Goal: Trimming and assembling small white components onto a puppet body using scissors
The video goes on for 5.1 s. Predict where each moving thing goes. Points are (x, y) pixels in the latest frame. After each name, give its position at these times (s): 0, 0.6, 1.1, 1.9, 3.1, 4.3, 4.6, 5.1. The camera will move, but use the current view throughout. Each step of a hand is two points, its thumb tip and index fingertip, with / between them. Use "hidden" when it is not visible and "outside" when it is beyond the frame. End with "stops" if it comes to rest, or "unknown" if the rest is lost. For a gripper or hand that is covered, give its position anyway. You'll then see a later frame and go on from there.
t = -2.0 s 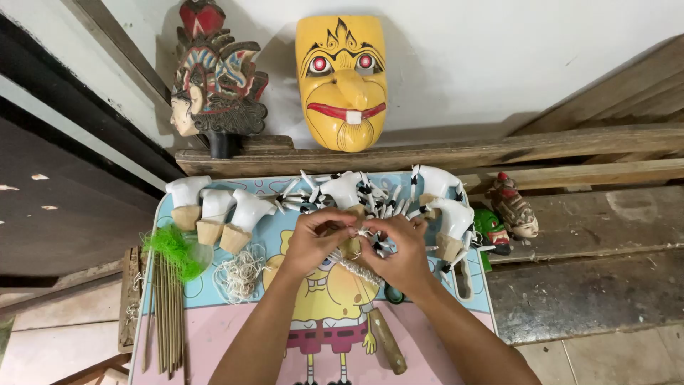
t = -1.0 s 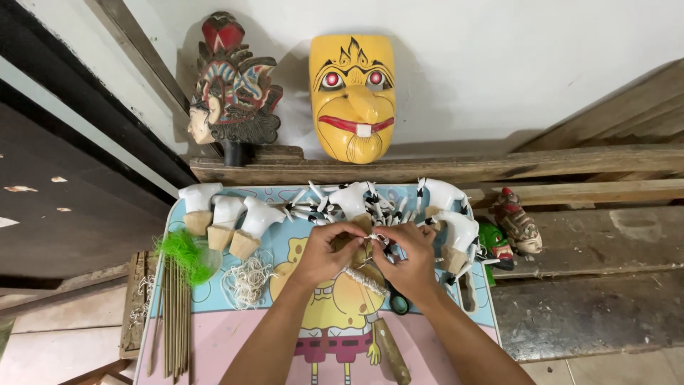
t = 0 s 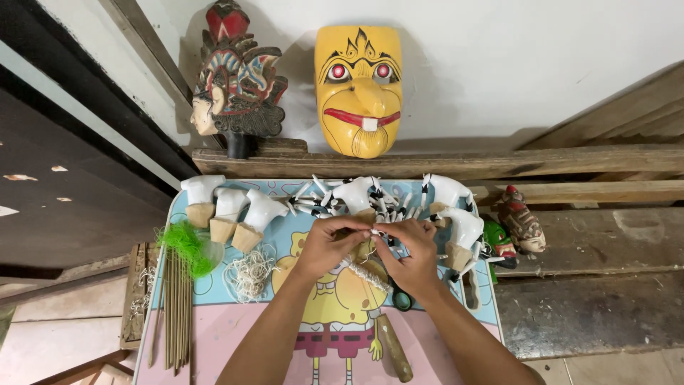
black-handled scissors: (401, 297) (401, 297) (401, 297) (401, 297) (401, 297) (401, 297) (401, 297) (403, 280)
right hand: (375, 234)/(373, 224) (376, 234)/(376, 224) (376, 233)/(376, 225) (376, 235)/(375, 234) (378, 238)/(378, 239) (396, 257)/(399, 257) (415, 297)/(418, 274) (419, 291)/(419, 268)

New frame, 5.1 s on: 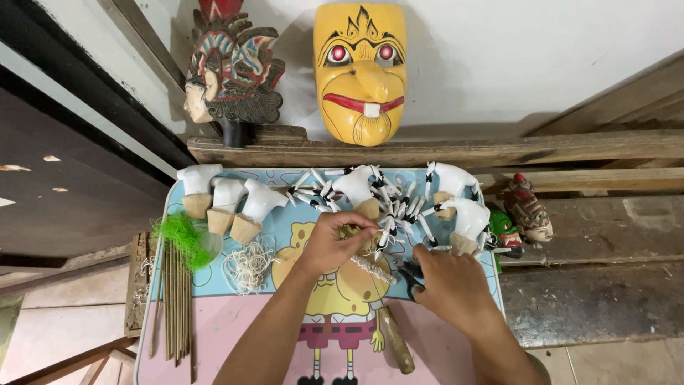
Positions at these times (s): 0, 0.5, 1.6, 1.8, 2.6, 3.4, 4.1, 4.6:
black-handled scissors: (409, 275) (422, 268) (401, 261) (398, 257) (396, 250) stops
right hand: (424, 283)/(425, 260) (437, 292)/(432, 265) (405, 266)/(402, 281) (403, 260)/(400, 277) (401, 249)/(394, 269) (400, 246)/(395, 264) (397, 245)/(392, 258) (392, 254)/(391, 260)

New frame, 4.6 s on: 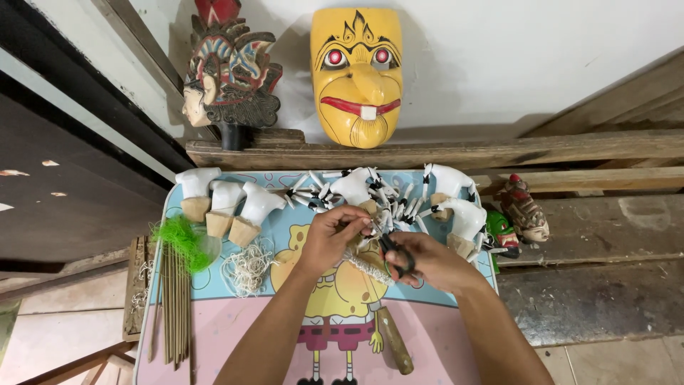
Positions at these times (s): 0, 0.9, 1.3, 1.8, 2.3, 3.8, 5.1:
black-handled scissors: (390, 246) (408, 235) (410, 237) (413, 245) (411, 228) (402, 227) (413, 226)
white jointed puppet arm with string: (379, 231) (382, 234) (381, 236) (384, 236) (387, 225) (391, 228) (387, 244)
left hand: (368, 222)/(370, 218) (364, 222)/(362, 224) (361, 239)/(366, 236) (374, 246)/(370, 235) (368, 234)/(366, 221) (368, 232)/(366, 227) (372, 233)/(370, 230)
right hand: (389, 254)/(388, 260) (409, 249)/(408, 232) (410, 250)/(415, 232) (418, 259)/(425, 254) (413, 243)/(423, 225) (394, 239)/(413, 200) (399, 237)/(411, 214)

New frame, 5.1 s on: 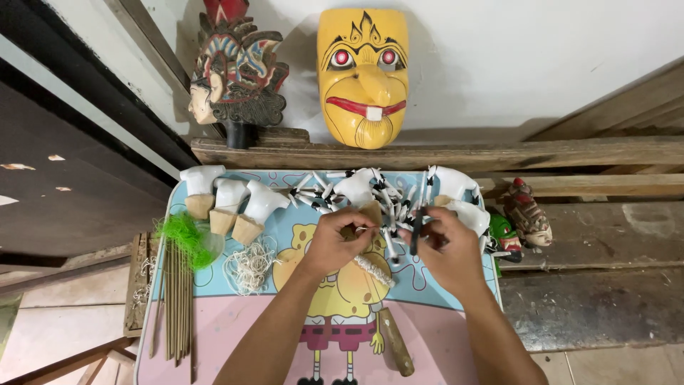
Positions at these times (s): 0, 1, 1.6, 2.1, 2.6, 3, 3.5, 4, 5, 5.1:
black-handled scissors: (417, 227) (403, 261) (401, 259) (400, 259) (398, 255) (398, 255) (397, 253) stops
white jointed puppet arm with string: (390, 244) (390, 238) (389, 235) (389, 233) stops
right hand: (402, 237)/(415, 215) (402, 271)/(399, 285) (400, 265)/(400, 282) (397, 268)/(403, 284) (395, 266)/(401, 282) (395, 266)/(401, 280) (394, 263)/(401, 275) stops

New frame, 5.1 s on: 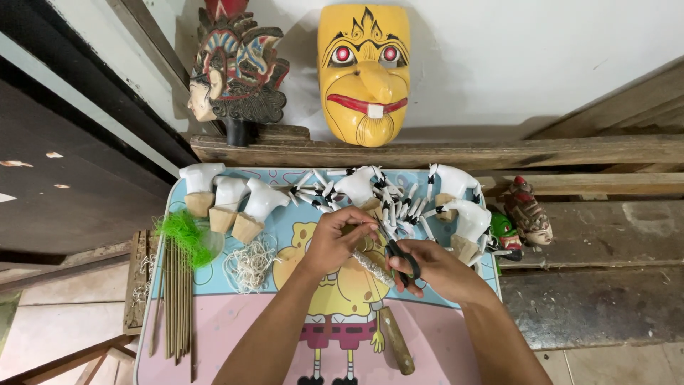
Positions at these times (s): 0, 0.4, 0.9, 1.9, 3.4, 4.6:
black-handled scissors: (395, 250) (395, 251) (396, 254) (417, 230) (415, 291) (420, 290)
white jointed puppet arm with string: (389, 229) (390, 229) (392, 230) (394, 246) stops
left hand: (377, 228)/(378, 226) (378, 228)/(379, 225) (375, 226)/(377, 223) (367, 226)/(367, 226) (313, 219)/(316, 206) (387, 224)/(370, 199)
right hand: (390, 262)/(398, 274) (392, 263)/(401, 274) (391, 267)/(395, 274) (407, 235)/(412, 222) (420, 300)/(424, 297) (391, 232)/(404, 235)

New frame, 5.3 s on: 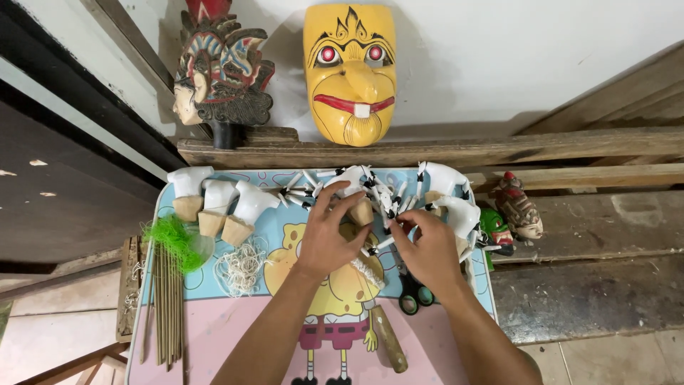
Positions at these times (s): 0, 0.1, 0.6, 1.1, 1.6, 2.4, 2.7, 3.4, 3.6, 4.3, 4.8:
white jointed puppet arm with string: (387, 240) (386, 235) (387, 222) (378, 225) (374, 227) (372, 223) (370, 223) (339, 217) (337, 216) (339, 217) (347, 223)
left hand: (371, 228)/(365, 193) (364, 223)/(366, 200) (364, 231)/(374, 222) (371, 234)/(370, 227) (366, 234)/(367, 228) (367, 232)/(368, 217) (369, 232)/(369, 221) (337, 211)/(336, 205) (333, 209)/(333, 204) (336, 211)/(336, 207) (344, 217)/(343, 212)
right hand: (391, 223)/(396, 222) (393, 220)/(398, 218) (403, 214)/(401, 213) (386, 222)/(382, 221) (380, 232)/(380, 221) (377, 229)/(373, 222) (375, 230)/(376, 224) (363, 254)/(366, 253) (353, 264)/(365, 257) (368, 236)/(368, 236) (394, 225)/(384, 219)

